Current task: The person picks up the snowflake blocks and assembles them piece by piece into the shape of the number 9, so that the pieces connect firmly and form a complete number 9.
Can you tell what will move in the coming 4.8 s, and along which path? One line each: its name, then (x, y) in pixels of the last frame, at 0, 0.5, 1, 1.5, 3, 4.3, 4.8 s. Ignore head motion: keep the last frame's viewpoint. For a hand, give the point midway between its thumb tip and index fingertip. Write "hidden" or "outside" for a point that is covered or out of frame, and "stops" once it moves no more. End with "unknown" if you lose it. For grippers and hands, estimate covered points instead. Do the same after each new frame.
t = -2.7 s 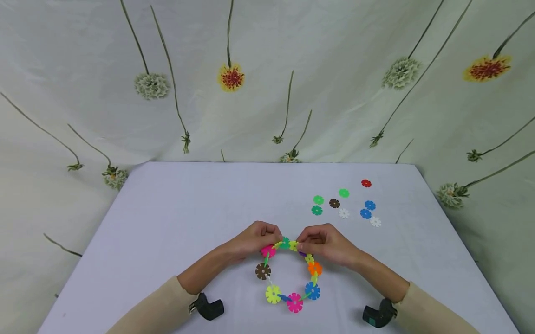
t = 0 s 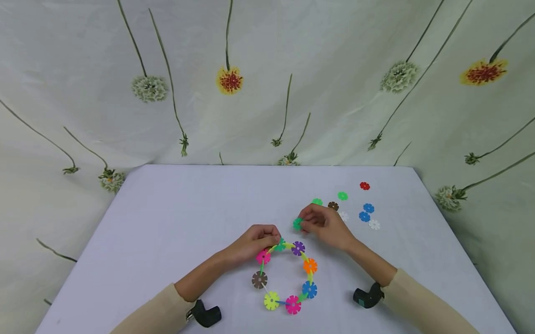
dark green snowflake block: (298, 224) (288, 240) (286, 247) (288, 243) (285, 244) (286, 246) (288, 248)
light green snowflake block: (317, 201) (317, 201) (317, 201) (317, 201) (310, 209) (295, 238) (297, 241)
right hand: (289, 221) (282, 238) (282, 246) (283, 237) (302, 205) (285, 233) (288, 236)

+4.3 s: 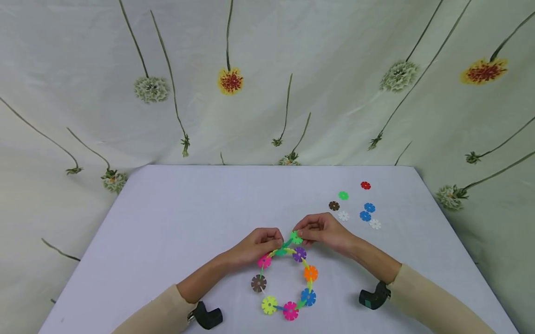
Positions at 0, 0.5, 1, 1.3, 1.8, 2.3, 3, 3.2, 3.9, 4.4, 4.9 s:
multicolored snowflake block ring: (284, 281) (284, 283) (282, 279) (292, 278) (290, 282) (282, 284) (282, 284) (282, 284) (282, 286) (281, 286) (274, 285)
dark green snowflake block: (287, 245) (289, 247) (288, 245) (288, 246) (285, 247) (280, 248) (280, 249) (280, 248) (280, 249) (280, 249) (276, 250)
light green snowflake block: (296, 238) (297, 240) (297, 240) (295, 235) (293, 240) (288, 240) (288, 240) (289, 240) (289, 241) stops
brown snowflake block: (334, 206) (334, 206) (334, 206) (334, 206) (334, 206) (334, 206) (334, 204) (332, 205) (304, 225) (293, 232) (291, 233)
left hand: (271, 246) (274, 247) (274, 244) (274, 245) (280, 238) (274, 239) stops
right hand: (286, 233) (288, 236) (287, 236) (285, 229) (285, 230) (314, 219) (325, 205) (323, 204) (296, 222) (285, 230) (285, 233)

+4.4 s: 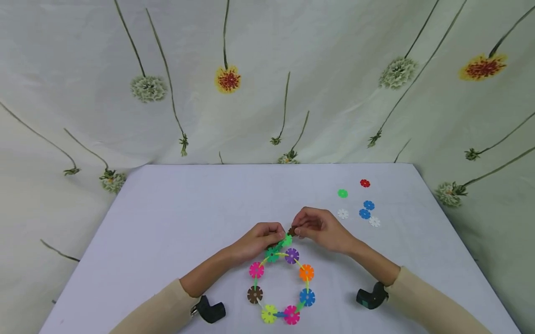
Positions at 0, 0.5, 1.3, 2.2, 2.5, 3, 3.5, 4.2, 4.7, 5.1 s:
light green snowflake block: (343, 193) (343, 193) (343, 193) (344, 192) (343, 193) (341, 192) (325, 203) (299, 224) (291, 229) (292, 228)
right hand: (285, 229) (284, 232) (285, 226) (333, 193) (334, 193) (332, 191) (315, 199) (289, 219) (282, 223) (282, 223)

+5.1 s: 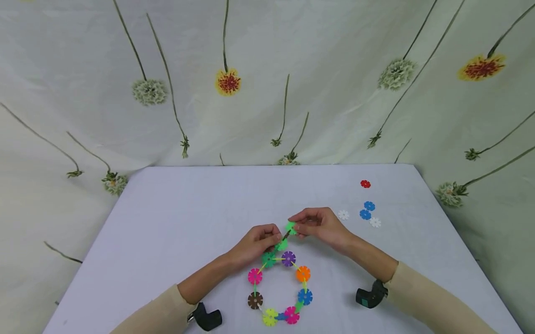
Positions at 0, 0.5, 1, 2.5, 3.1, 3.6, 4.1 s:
dark green snowflake block: (275, 252) (272, 259) stops
white snowflake block: (344, 214) (344, 214) hidden (322, 215) (298, 224) (293, 226) (294, 229)
right hand: (282, 224) (283, 225) (319, 212) (312, 212) (289, 221) (285, 222) (287, 228)

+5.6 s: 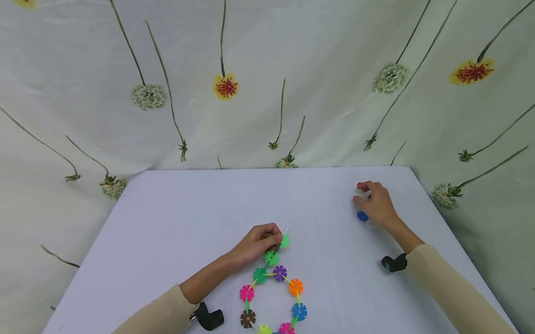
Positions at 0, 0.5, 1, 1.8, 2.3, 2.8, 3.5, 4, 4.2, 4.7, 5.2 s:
red snowflake block: (361, 186) (361, 186) (350, 193) (306, 216) (296, 223) (293, 227) (289, 229) stops
blue snowflake block: (362, 216) (362, 216) (362, 216) (362, 216) (362, 216) (362, 216) (362, 216) (362, 216) (362, 216) (362, 215) (350, 212)
right hand: (345, 193) (353, 186) (341, 190) (297, 211) (286, 218) (283, 222) (281, 223) (309, 224) (329, 219) (351, 215) (342, 208)

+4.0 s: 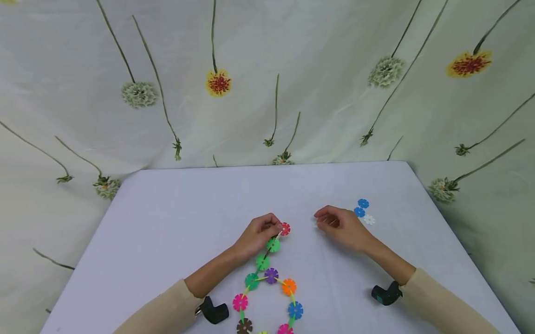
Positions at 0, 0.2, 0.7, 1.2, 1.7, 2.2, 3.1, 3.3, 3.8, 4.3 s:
blue snowflake block: (359, 212) (359, 212) (359, 212) (346, 208) (315, 220) (296, 225) (288, 229) (291, 229) (287, 226) (291, 223)
right hand: (306, 222) (326, 216) (348, 211) (339, 205) (307, 217) (288, 224) (282, 230) (284, 231) (318, 224) (351, 219)

